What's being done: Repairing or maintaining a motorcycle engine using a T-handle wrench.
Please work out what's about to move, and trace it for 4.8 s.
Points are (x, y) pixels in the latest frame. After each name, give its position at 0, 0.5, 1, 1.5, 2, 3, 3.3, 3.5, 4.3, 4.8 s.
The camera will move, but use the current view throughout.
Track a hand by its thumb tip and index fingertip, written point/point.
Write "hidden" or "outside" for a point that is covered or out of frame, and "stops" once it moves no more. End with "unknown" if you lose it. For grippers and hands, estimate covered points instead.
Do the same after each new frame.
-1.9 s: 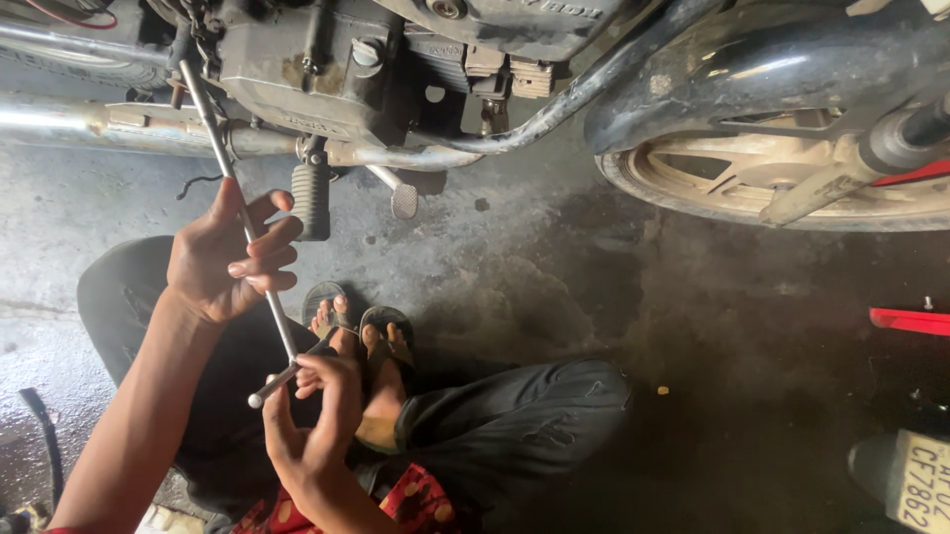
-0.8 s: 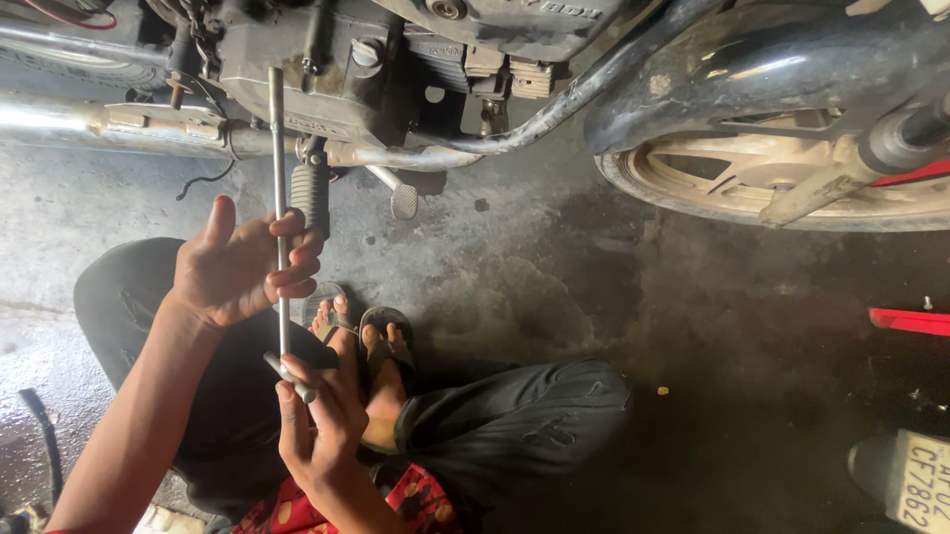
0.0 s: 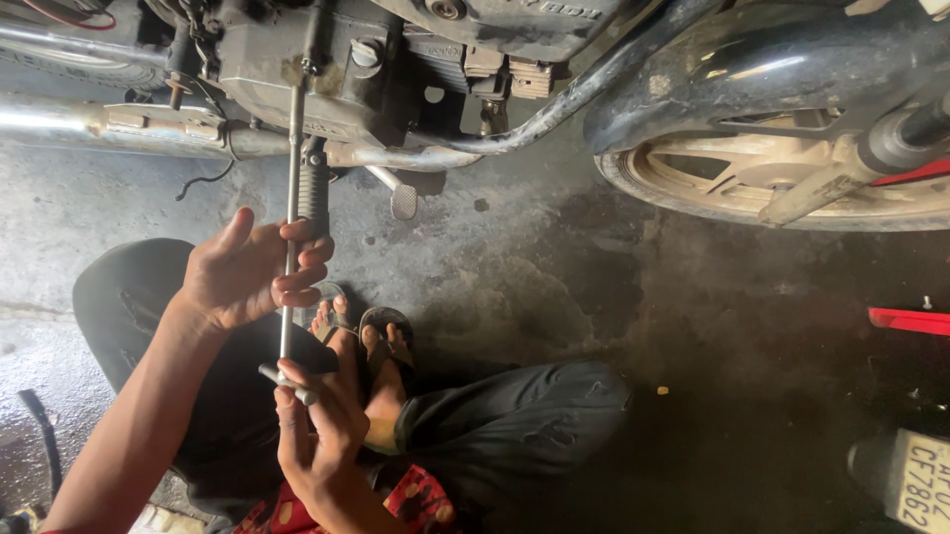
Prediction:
left hand: (232, 206)/(286, 239) (236, 194)/(310, 216) (237, 207)/(329, 211) (234, 259)/(337, 234) (233, 212)/(343, 224) (204, 208)/(324, 218) (198, 206)/(321, 216) (213, 207)/(325, 216) (174, 205)/(332, 216) (166, 204)/(333, 216)
right hand: (284, 387)/(286, 359) (279, 374)/(275, 343) (277, 368)/(274, 337) (228, 406)/(265, 381) (196, 436)/(215, 442) (247, 423)/(337, 373) (278, 411)/(347, 360) (266, 409)/(332, 350) (285, 406)/(319, 346) (251, 417)/(296, 356)

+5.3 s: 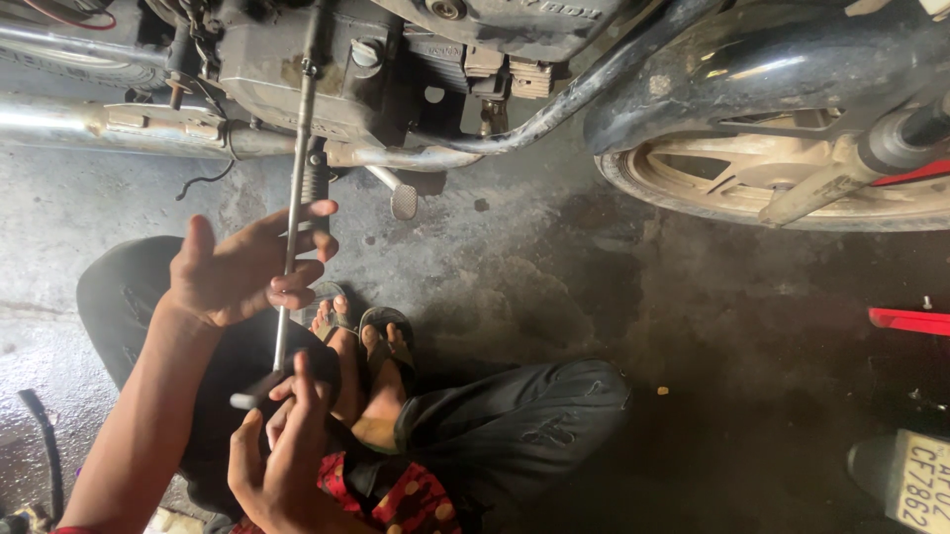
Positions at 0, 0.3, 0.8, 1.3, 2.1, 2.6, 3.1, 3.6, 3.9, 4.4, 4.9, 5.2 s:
metal T-handle wrench: (294, 223) (295, 220) (298, 220) (297, 220) (293, 222) (275, 223) (305, 226) (356, 225) (377, 219) (369, 210) (368, 207) (361, 207)
left hand: (181, 220)/(331, 211) (223, 210)/(325, 211) (239, 190)/(311, 223) (218, 173)/(317, 209) (204, 181)/(323, 219) (207, 187)/(291, 218) (286, 221)/(302, 239) (345, 232)/(363, 241) (362, 254)/(396, 231) (292, 218)/(367, 171) (284, 217)/(359, 160) (272, 211)/(357, 164)
right hand: (254, 416)/(304, 353) (256, 412)/(287, 350) (262, 405)/(286, 350) (249, 384)/(282, 338) (218, 417)/(256, 426) (208, 429)/(245, 451) (231, 416)/(243, 398) (287, 382)/(279, 366) (306, 369)/(304, 357) (311, 380)/(304, 364) (313, 375)/(314, 349) (322, 370)/(346, 324)

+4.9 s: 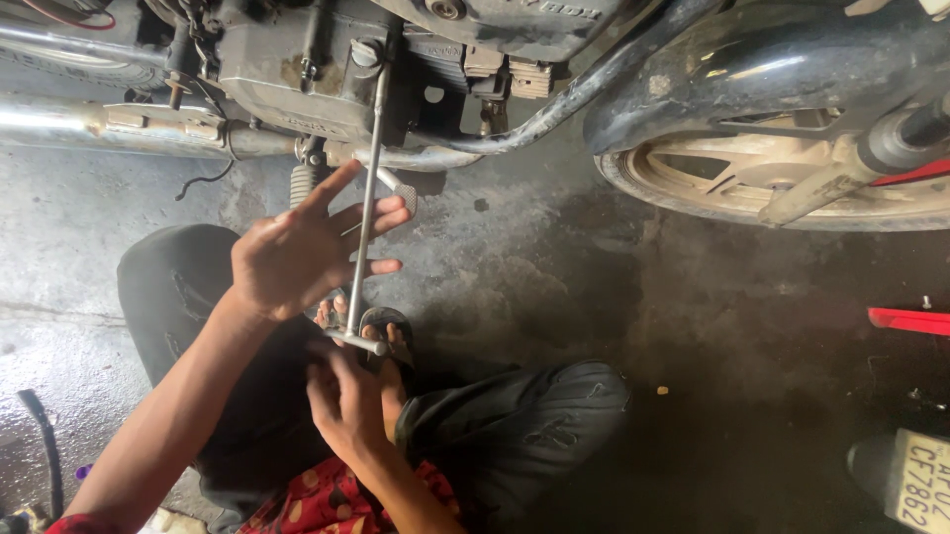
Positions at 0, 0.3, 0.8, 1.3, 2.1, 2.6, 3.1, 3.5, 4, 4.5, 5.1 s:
metal T-handle wrench: (368, 208) (362, 208) (360, 207) (362, 208) (367, 201) (371, 205) (370, 204) (369, 204) (378, 200) stops
left hand: (285, 218)/(359, 160) (273, 212)/(358, 164) (271, 208)/(359, 166) (279, 210)/(366, 174) (334, 245)/(370, 186) (315, 238)/(374, 188) (316, 240)/(372, 185) (310, 282)/(364, 211) (353, 350)/(378, 230) (353, 330)/(384, 233) (376, 282)/(396, 239)
right hand: (314, 375)/(315, 349) (323, 370)/(346, 324) (316, 382)/(320, 347) (343, 341)/(331, 334) (361, 324)/(350, 330) (376, 328)/(356, 330) (376, 317)/(353, 317) (361, 319)/(344, 309) (359, 322)/(407, 265) (365, 320)/(462, 270) (364, 321)/(415, 319)

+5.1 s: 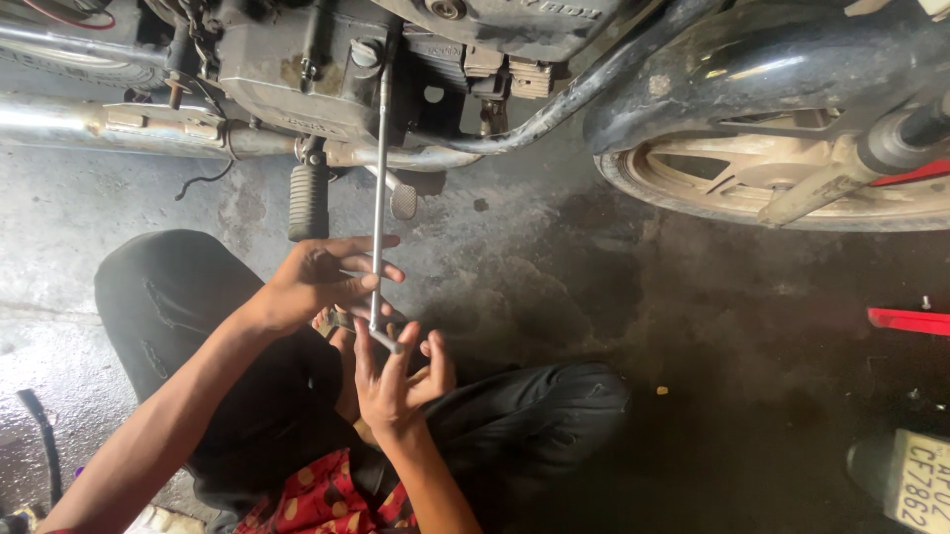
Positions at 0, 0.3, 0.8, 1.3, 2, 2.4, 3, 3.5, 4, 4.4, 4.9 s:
left hand: (375, 282)/(396, 239) (374, 278)/(395, 239) (373, 274)/(395, 242) (381, 273)/(401, 239) (379, 266)/(399, 236) (381, 263)/(400, 232) (378, 258)/(398, 227) (379, 259)/(399, 218) (370, 250)/(390, 211) stops
right hand: (363, 321)/(414, 320) (371, 339)/(335, 339) (362, 355)/(371, 342) (368, 334)/(407, 314) (370, 344)/(387, 332) (350, 349)/(337, 331) (326, 361)/(352, 316) (315, 359)/(325, 329) (322, 361)/(326, 321) (324, 369)/(352, 331) (325, 364)/(346, 319)

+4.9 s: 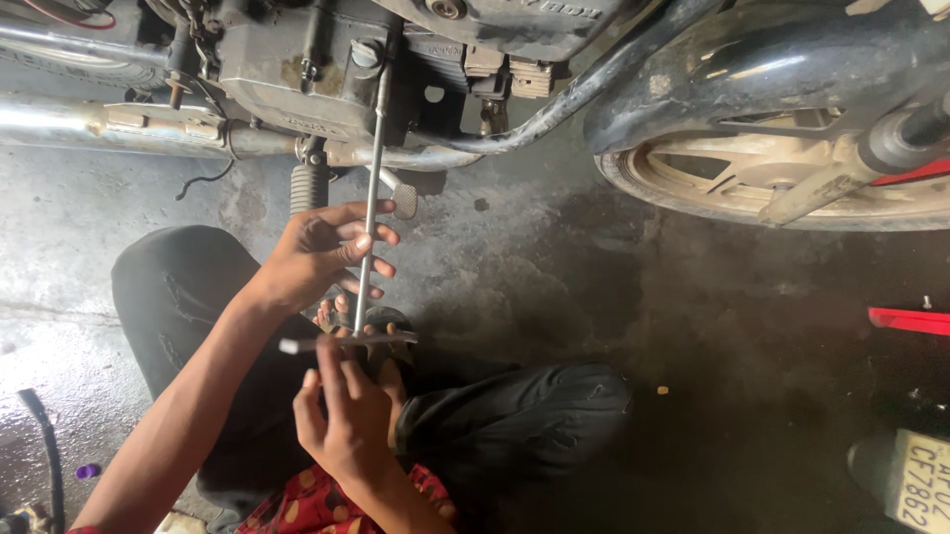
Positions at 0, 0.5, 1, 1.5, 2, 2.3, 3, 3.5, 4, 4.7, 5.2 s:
metal T-handle wrench: (371, 208) (370, 208) (371, 208) (371, 208) (375, 211) (373, 211) (367, 211) (382, 211) stops
left hand: (370, 241)/(390, 209) (367, 237)/(386, 207) (369, 237)/(388, 205) (368, 240)/(388, 215) (371, 274)/(388, 267) (369, 272)/(388, 261) (361, 270)/(380, 248) (379, 261)/(402, 234) (389, 244)/(414, 226) (348, 200)/(425, 217) (308, 173)/(421, 208)
right hand: (325, 363)/(346, 318) (321, 359)/(335, 321) (345, 346)/(349, 325) (350, 342)/(357, 315) (301, 370)/(327, 329) (347, 369)/(369, 327) (335, 376)/(348, 355) (350, 368)/(386, 326) (364, 375)/(384, 338) (357, 375)/(393, 327) (368, 366)/(405, 317)

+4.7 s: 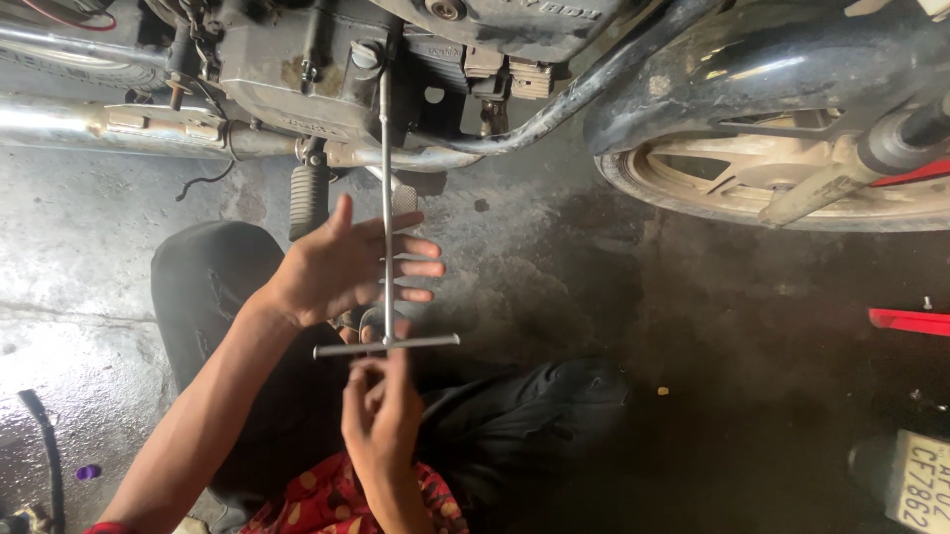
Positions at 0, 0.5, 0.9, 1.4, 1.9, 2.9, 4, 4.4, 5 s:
metal T-handle wrench: (387, 211) (384, 214) (380, 213) (381, 212) (379, 215) (380, 202) (367, 209) stops
left hand: (348, 200)/(424, 217) (308, 173)/(421, 208) (299, 167)/(417, 200) (293, 163)/(413, 191) (292, 157)/(413, 185) (275, 149)/(393, 171) (355, 228)/(399, 223) (366, 274)/(396, 260) (367, 277)/(390, 263)
right hand: (357, 375)/(392, 326) (368, 366)/(405, 317) (345, 377)/(354, 342) (345, 379)/(365, 342) (342, 375)/(385, 329) (340, 373)/(380, 324) (346, 340)/(343, 313) (382, 336)/(357, 324) (412, 338)/(390, 336)

